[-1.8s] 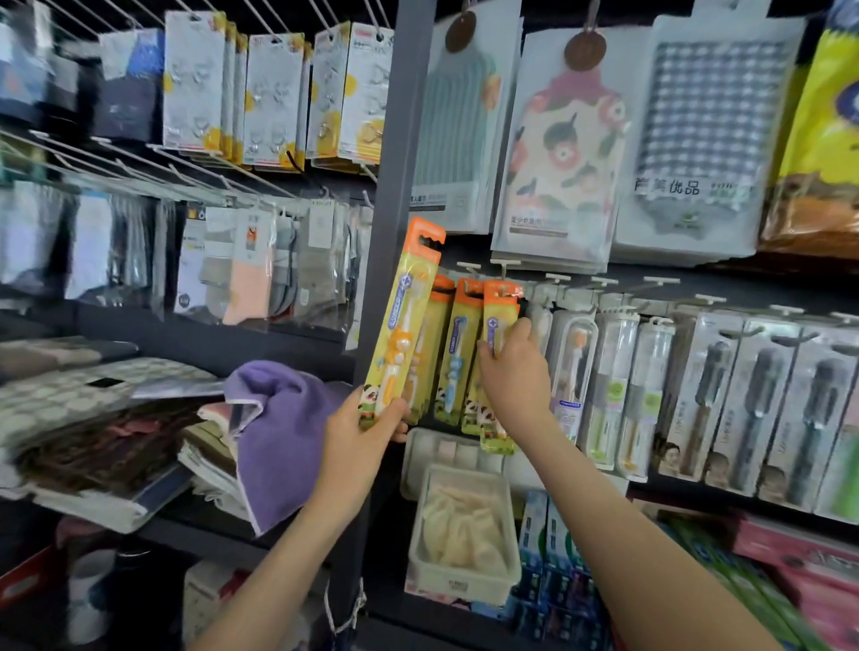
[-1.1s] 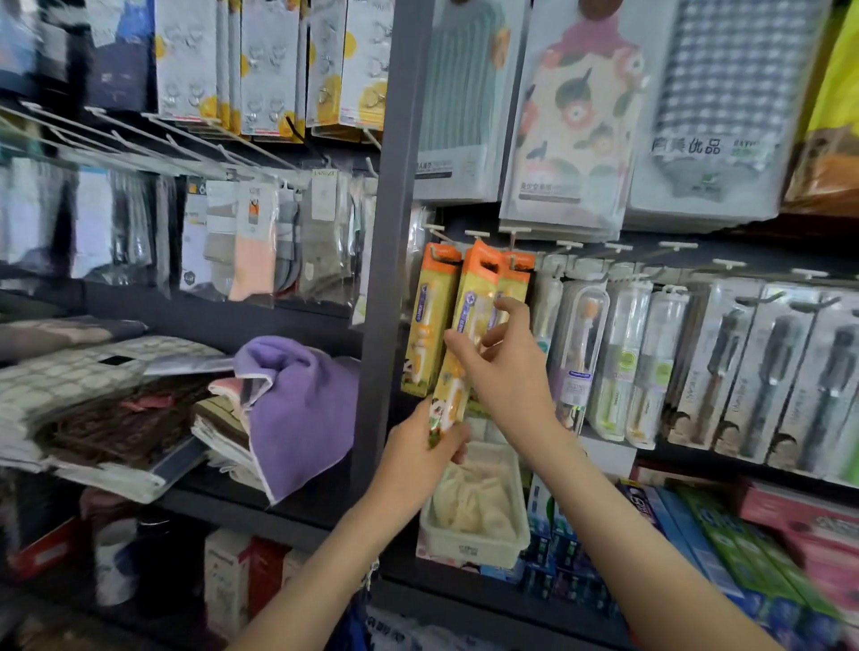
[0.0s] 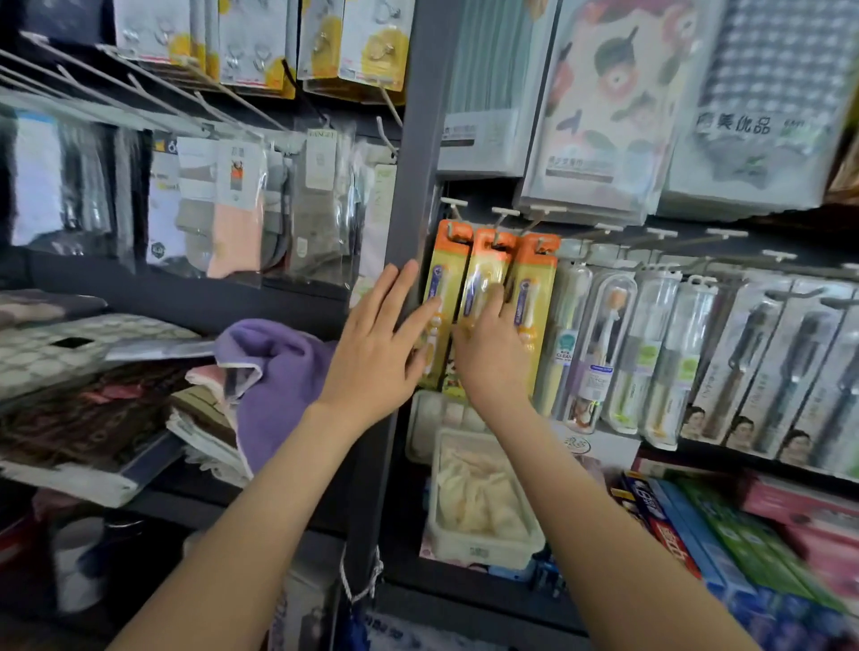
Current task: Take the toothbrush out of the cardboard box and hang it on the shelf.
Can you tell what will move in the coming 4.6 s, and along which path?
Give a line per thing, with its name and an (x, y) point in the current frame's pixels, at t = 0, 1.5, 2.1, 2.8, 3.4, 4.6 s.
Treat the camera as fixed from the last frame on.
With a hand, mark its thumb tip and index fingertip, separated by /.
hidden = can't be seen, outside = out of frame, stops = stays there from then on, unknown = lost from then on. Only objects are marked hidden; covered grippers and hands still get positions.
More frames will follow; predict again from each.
yellow pack with orange child's toothbrush: (481, 309) hidden hidden hidden hidden (512, 320)
yellow pack with green child's toothbrush, teal back: hidden outside outside outside outside (797, 586)
left hand: (417, 342)/(431, 294) outside outside outside outside outside
right hand: (460, 324)/(499, 281) outside outside outside outside outside/(856, 634)

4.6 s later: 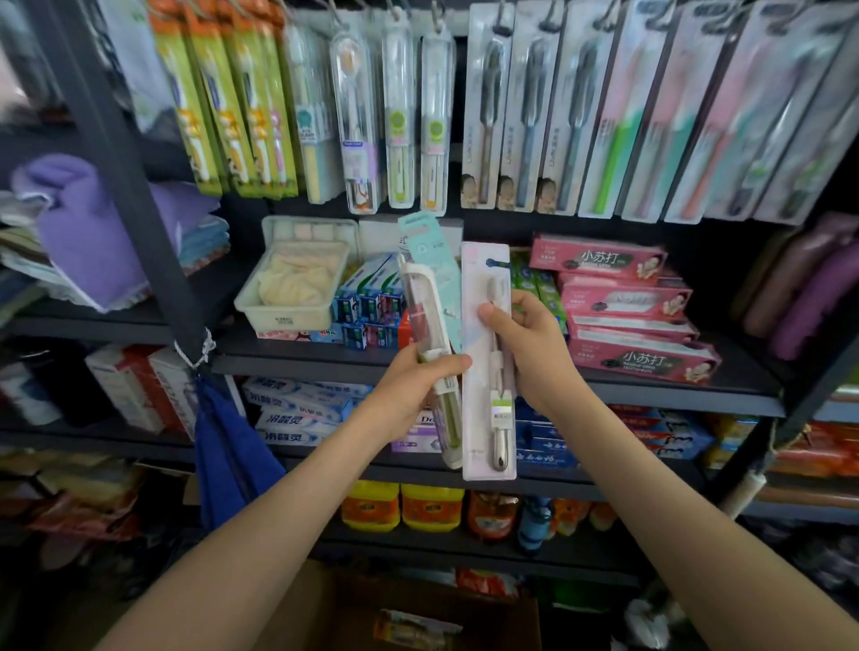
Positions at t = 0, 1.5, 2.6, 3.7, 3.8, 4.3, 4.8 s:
white toothbrush case with green label: (434, 362) (681, 143) (706, 129) (529, 197) (521, 199) (483, 198) (209, 208)
toothbrush on pale pink card: (489, 360) (855, 183) (812, 137) (828, 130) stops
yellow pack with green child's toothbrush, teal back: (434, 275) (708, 86) (714, 62) (613, 180) (570, 194) (577, 193) (339, 187)
left hand: (479, 362)/(467, 342) (727, 137)/(725, 120) (726, 132)/(732, 107) (567, 195)/(564, 185) (562, 197)/(557, 188) (525, 186)/(509, 179) (255, 190)/(245, 189)
right hand: (482, 307)/(485, 304) outside (819, 68)/(857, 59) (588, 216)/(603, 180) (575, 226)/(592, 204) (557, 234)/(587, 185) (323, 210)/(349, 141)

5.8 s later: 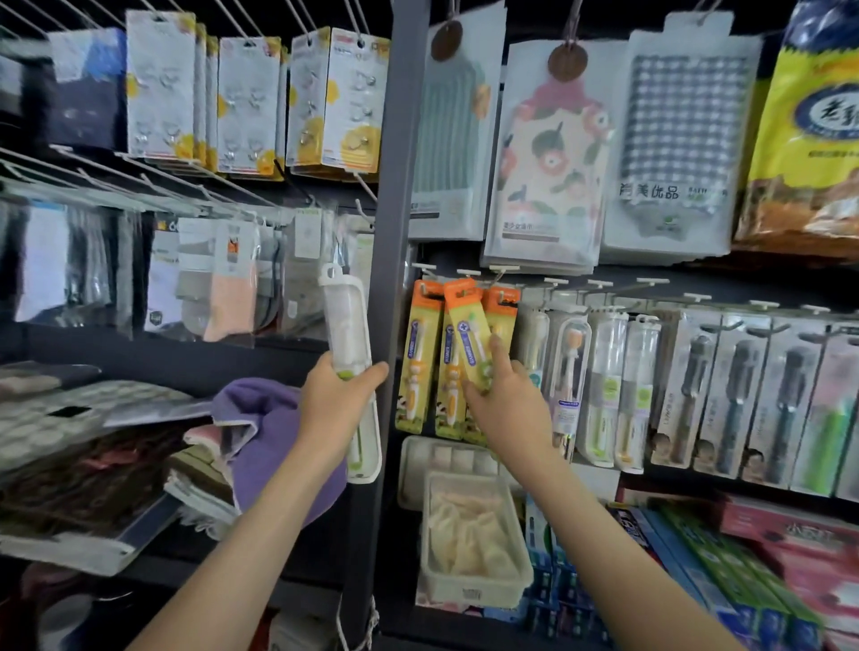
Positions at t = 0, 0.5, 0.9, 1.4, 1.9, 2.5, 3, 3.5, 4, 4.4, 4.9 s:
white toothbrush case with green label: (352, 376) (356, 376) (371, 394) (503, 439) (613, 455) (693, 415) (688, 408) (718, 405) (660, 403) (655, 386) (655, 386)
yellow pack with green child's toothbrush, teal back: (476, 360) (471, 362) (451, 361) (459, 360) stops
left hand: (382, 362)/(366, 363) (388, 361)/(373, 361) (400, 384)/(378, 380) (543, 447)/(518, 411) (612, 466)/(581, 431) (594, 403)/(591, 327) (578, 404)/(590, 333) (568, 401)/(592, 335) (560, 401)/(604, 343) (606, 490)/(618, 408) outside
right hand: (466, 374)/(496, 328) (453, 369)/(494, 332) (439, 377)/(467, 362) (496, 391)/(500, 391) (585, 400)/(622, 361) (670, 363)/(709, 325) (667, 356)/(694, 321) (679, 355)/(690, 330) (637, 376)/(683, 329) (646, 444)/(699, 392) outside

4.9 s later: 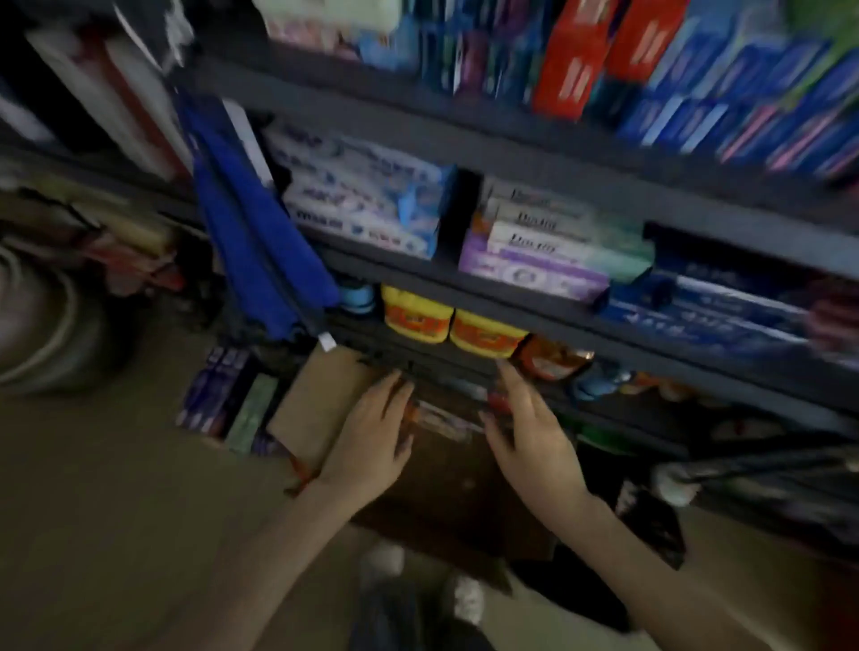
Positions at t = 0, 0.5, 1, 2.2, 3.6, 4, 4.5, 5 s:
yellow pack with pink child's toothbrush: (440, 424) (440, 424) (440, 424) (427, 274) hidden hidden hidden hidden
clear case with teal toothbrush: (450, 415) (450, 415) (449, 423) (513, 278) hidden hidden hidden hidden
left hand: (417, 436)/(411, 379) (405, 426)/(425, 390) (411, 408)/(428, 373) (450, 280)/(464, 280) unknown
right hand: (479, 420)/(494, 355) (451, 451)/(461, 417) (443, 427)/(448, 413) (471, 268)/(465, 265) unknown

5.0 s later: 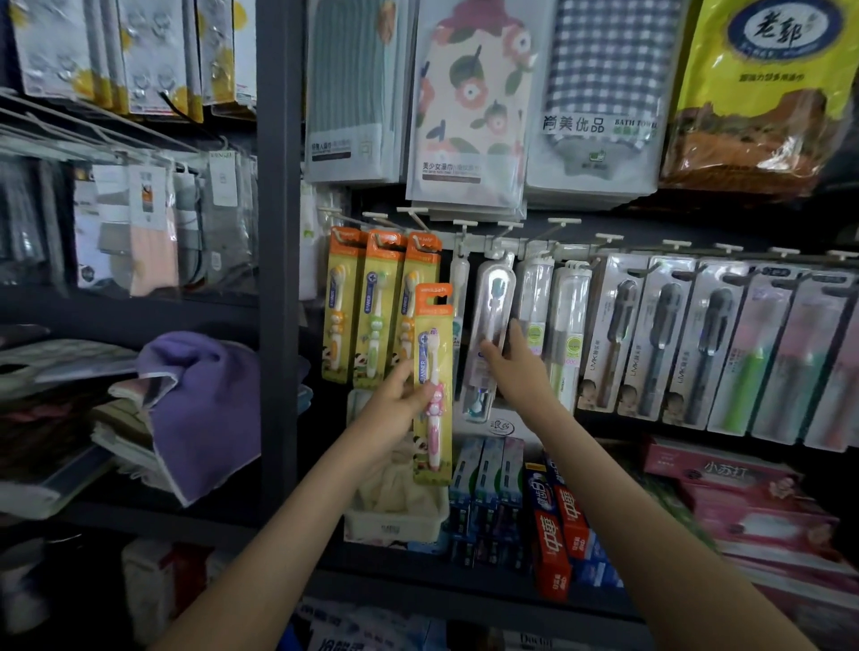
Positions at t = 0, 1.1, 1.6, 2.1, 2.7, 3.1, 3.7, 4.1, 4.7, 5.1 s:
yellow pack with pink child's toothbrush: (432, 383) (437, 327) (420, 320) (413, 308) stops
left hand: (435, 383)/(442, 364) (325, 331)/(305, 263) (323, 333)/(307, 262) (372, 338)/(354, 285) (378, 342)/(359, 291) (375, 344)/(368, 284) (378, 365)/(369, 288) (394, 377)/(382, 309) (382, 370)/(381, 308) (378, 365)/(383, 309)
right hand: (484, 338)/(506, 322) (411, 291)/(430, 259) (412, 274)/(441, 270) (394, 311)/(425, 256) (394, 305)/(430, 254) (397, 306)/(433, 265) (404, 339)/(446, 288) (394, 372)/(442, 324) (394, 375)/(432, 325) (398, 372)/(431, 318)

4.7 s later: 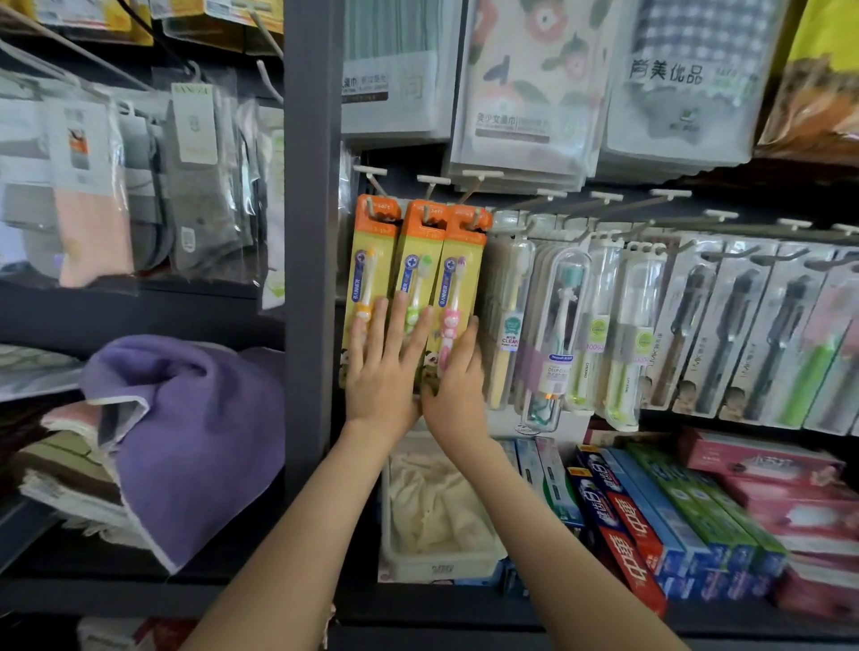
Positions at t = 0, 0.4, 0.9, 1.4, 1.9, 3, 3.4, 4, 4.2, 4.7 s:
left hand: (412, 375)/(422, 302) (411, 370)/(425, 303) (428, 413)/(417, 320) (420, 321)/(406, 243) (429, 284)/(421, 194) (483, 357)/(461, 302) (517, 334)/(519, 269) (566, 372)/(571, 311) (594, 388)/(621, 327) (579, 382)/(612, 324)
right hand: (430, 381)/(475, 320) (436, 378)/(478, 311) (448, 411)/(482, 336) (467, 277)/(519, 223) (465, 250)/(477, 237) (546, 344)/(591, 296) (539, 330)/(595, 263) (637, 379)/(690, 333) (628, 371)/(662, 318) (620, 363)/(667, 300)

